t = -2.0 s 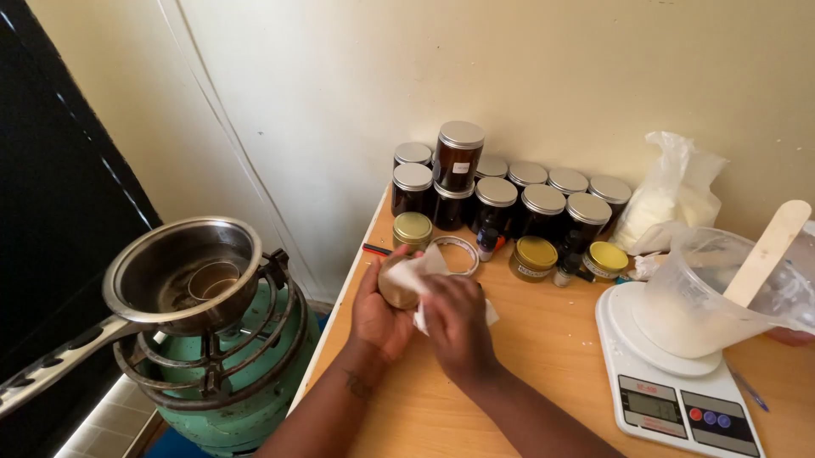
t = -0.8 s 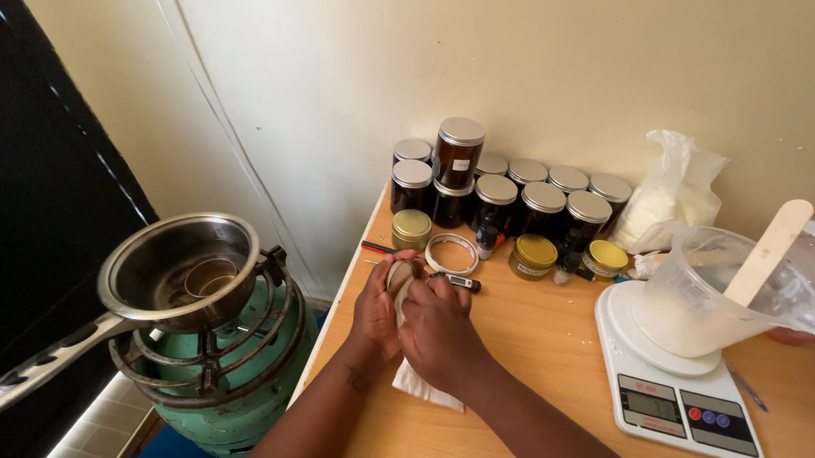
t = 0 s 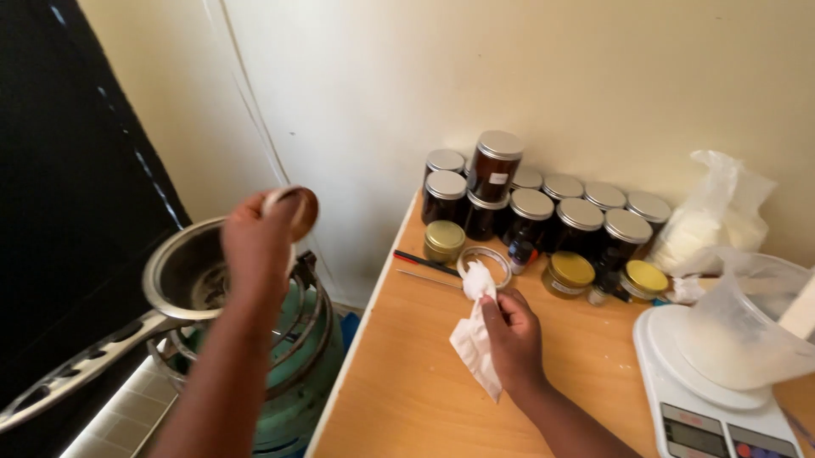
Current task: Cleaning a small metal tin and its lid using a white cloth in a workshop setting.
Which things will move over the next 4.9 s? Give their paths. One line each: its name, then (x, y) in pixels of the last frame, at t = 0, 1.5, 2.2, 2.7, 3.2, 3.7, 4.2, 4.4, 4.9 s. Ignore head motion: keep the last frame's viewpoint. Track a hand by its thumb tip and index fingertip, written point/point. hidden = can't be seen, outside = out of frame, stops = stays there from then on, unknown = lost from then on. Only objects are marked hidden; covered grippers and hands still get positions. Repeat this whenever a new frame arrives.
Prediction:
white cloth: (475, 333) (467, 342) (472, 335) (498, 315) (499, 322) (519, 290) (509, 279) (490, 298) (498, 286)
round gold tin lid: (295, 214) (244, 287) stops
small round metal tin: (214, 285) (247, 257) (280, 229) (491, 277) (514, 295) (505, 310) (495, 308) (480, 313) (491, 326)
left hand: (298, 195)/(296, 194) (214, 241)/(222, 250) (255, 221)/(257, 222) (465, 273)/(455, 270) (502, 281)/(487, 298) (532, 343)/(502, 276) (510, 319)/(483, 263) (462, 286)/(450, 259) (456, 285)/(458, 260)
right hand: (486, 299)/(483, 314) (473, 308)/(479, 331) (480, 300)/(489, 325) (539, 269)/(498, 260) (547, 273)/(506, 263) (520, 275)/(504, 275) (529, 279)/(490, 277) (505, 285)/(475, 270) (512, 281)/(485, 285)

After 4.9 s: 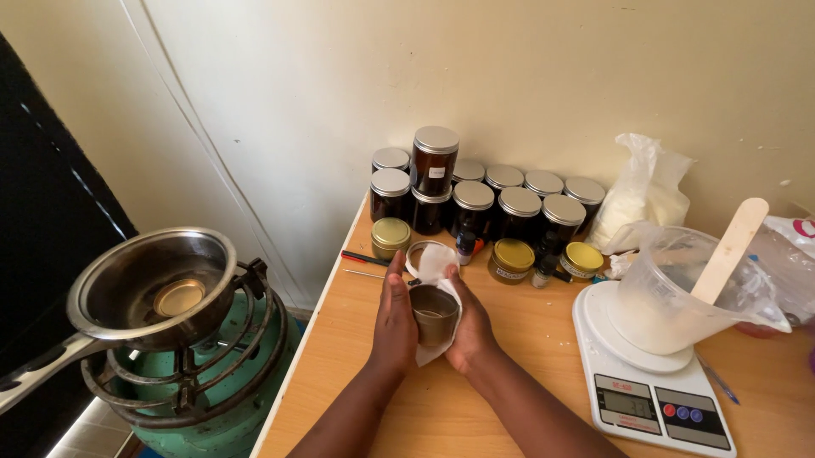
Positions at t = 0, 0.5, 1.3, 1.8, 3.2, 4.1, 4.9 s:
white cloth: (439, 274) (419, 278) (413, 293) (425, 284) (401, 300) (378, 316) (376, 317)
small round metal tin: (432, 313) (418, 316) (404, 323) (424, 326) (401, 304) (387, 304) (386, 304)
left hand: (391, 276)/(399, 252) (393, 284)/(399, 272) (330, 272)/(344, 256) (370, 272)/(394, 255) (365, 261)/(404, 267) (249, 359)/(249, 362) (253, 349)/(266, 351)
right hand: (451, 268)/(428, 275) (442, 277)/(425, 276) (399, 291)/(396, 284) (452, 269)/(407, 280) (409, 323)/(407, 315) (383, 340)/(384, 339) (378, 342)/(382, 339)

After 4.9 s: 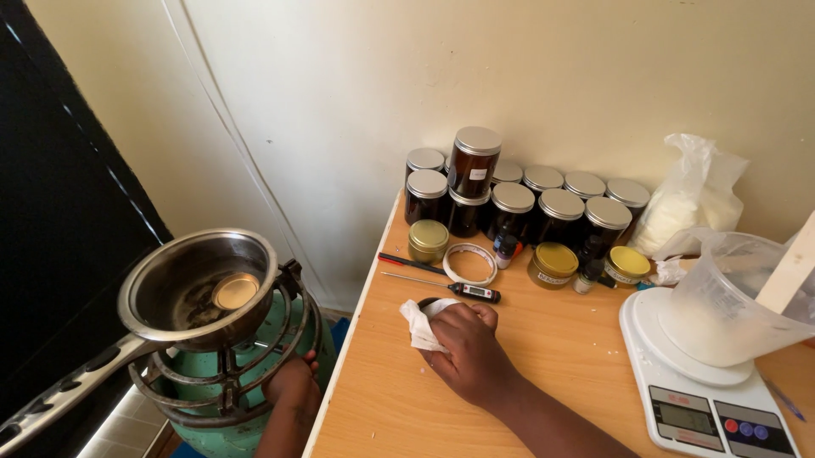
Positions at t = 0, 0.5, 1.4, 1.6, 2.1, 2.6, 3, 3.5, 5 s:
white cloth: (422, 323) (421, 323) (420, 324) (421, 324) (418, 324) (421, 323) (418, 324) (432, 303) (424, 317)
left hand: (288, 350)/(301, 352) (288, 348)/(305, 356) (295, 359)/(308, 354) (290, 355)/(301, 355) (297, 356)/(310, 349) (301, 357)/(303, 351) (305, 350)/(313, 361) unknown
right hand: (424, 348)/(428, 346) (421, 347)/(426, 344) (421, 348)/(422, 342) (421, 348)/(424, 344) (420, 346)/(425, 345) (421, 345)/(424, 341) (428, 352)/(428, 342) (444, 328)/(448, 323) (428, 351)/(424, 315)

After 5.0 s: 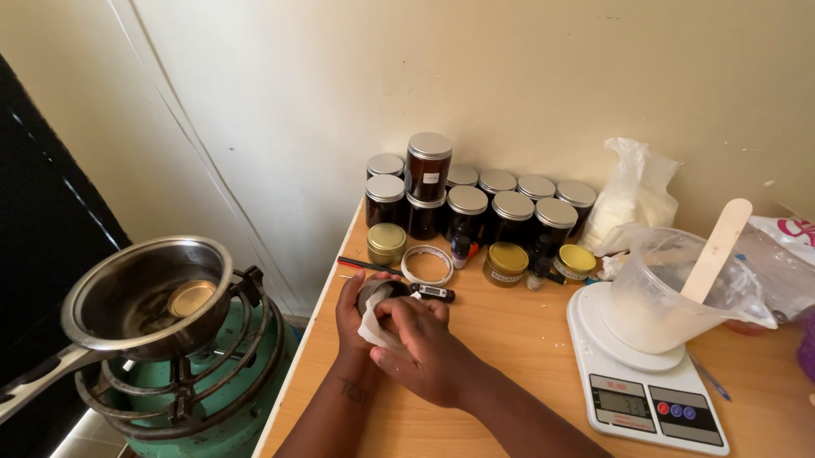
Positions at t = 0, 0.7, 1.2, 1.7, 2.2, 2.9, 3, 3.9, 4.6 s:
white cloth: (373, 318) (381, 319) (393, 309) (379, 322) (386, 314) (384, 320) (385, 316) (425, 284) (443, 280)
small round metal tin: (379, 300) (384, 300) (390, 301) (384, 297) (389, 297) (400, 299) (399, 295) (401, 286) (406, 283)
left hand: (364, 268)/(381, 279) (371, 266)/(382, 277) (388, 268)/(395, 280) (374, 264)/(383, 277) (378, 267)/(385, 276) (404, 292)/(398, 272) (400, 288)/(400, 279) (378, 264)/(389, 255) (427, 281)/(403, 266)
right hand: (375, 351)/(375, 317) (368, 339)/(391, 345) (372, 337)/(398, 313) (371, 339)/(387, 348) (364, 335)/(396, 329) (367, 336)/(397, 310) (368, 333)/(404, 312) (410, 300)/(418, 309) (428, 279)/(424, 280)

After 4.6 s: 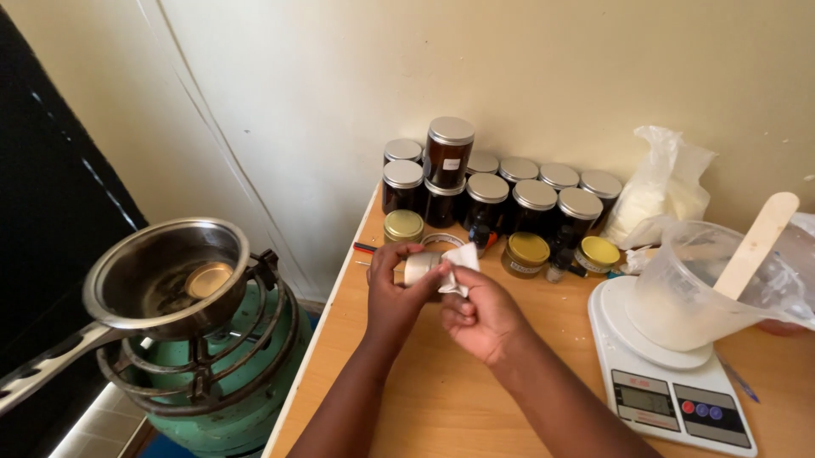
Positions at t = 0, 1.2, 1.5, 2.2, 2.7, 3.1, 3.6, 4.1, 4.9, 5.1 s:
white cloth: (458, 268) (427, 291) (425, 293) (429, 291) (440, 291) (430, 295) (427, 297) (426, 299) (441, 285) (428, 284)
small round metal tin: (423, 271) (181, 286) (173, 293) (159, 284) (159, 284) (159, 284) (157, 295) stops
left hand: (443, 270)/(418, 254) (186, 280)/(169, 262) (180, 293)/(168, 271) (159, 207)/(179, 197) (355, 253)/(350, 243) (176, 241)/(205, 227) (152, 275)/(165, 277) (160, 240)/(175, 240) (433, 264)/(430, 273) (416, 274)/(405, 262)
right hand: (443, 268)/(439, 268) (429, 282)/(430, 296) (428, 284)/(428, 295) (431, 284)/(429, 293) (449, 282)/(442, 283) (436, 287)/(431, 288) (434, 290)/(428, 291) (432, 292)/(426, 292) (458, 284)/(439, 274) (452, 281)/(435, 270)

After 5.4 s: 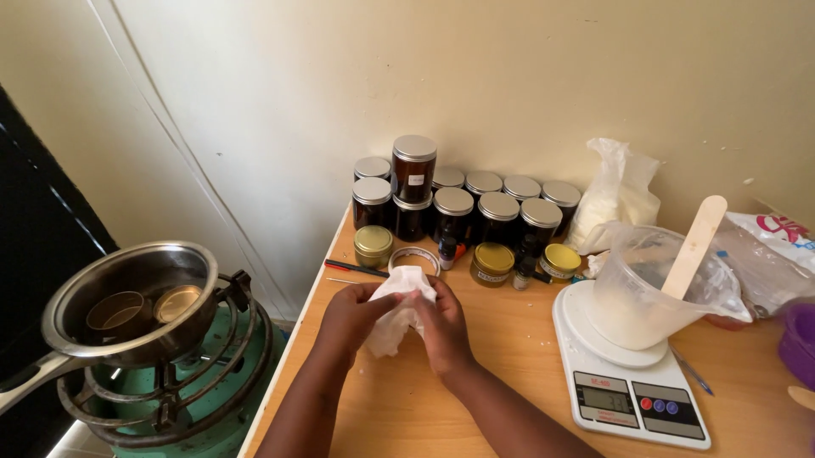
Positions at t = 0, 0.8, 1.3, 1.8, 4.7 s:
white cloth: (399, 308) (398, 279) (414, 313) (395, 271) (369, 280)
left hand: (404, 297)/(394, 294) (358, 261)/(387, 257) (432, 304)/(447, 306) (404, 277)/(398, 276) (362, 270)/(365, 273)
right hand: (414, 294)/(414, 280) (427, 307)/(394, 288) (439, 289)/(427, 301) (443, 268)/(431, 274) (454, 292)/(395, 325)

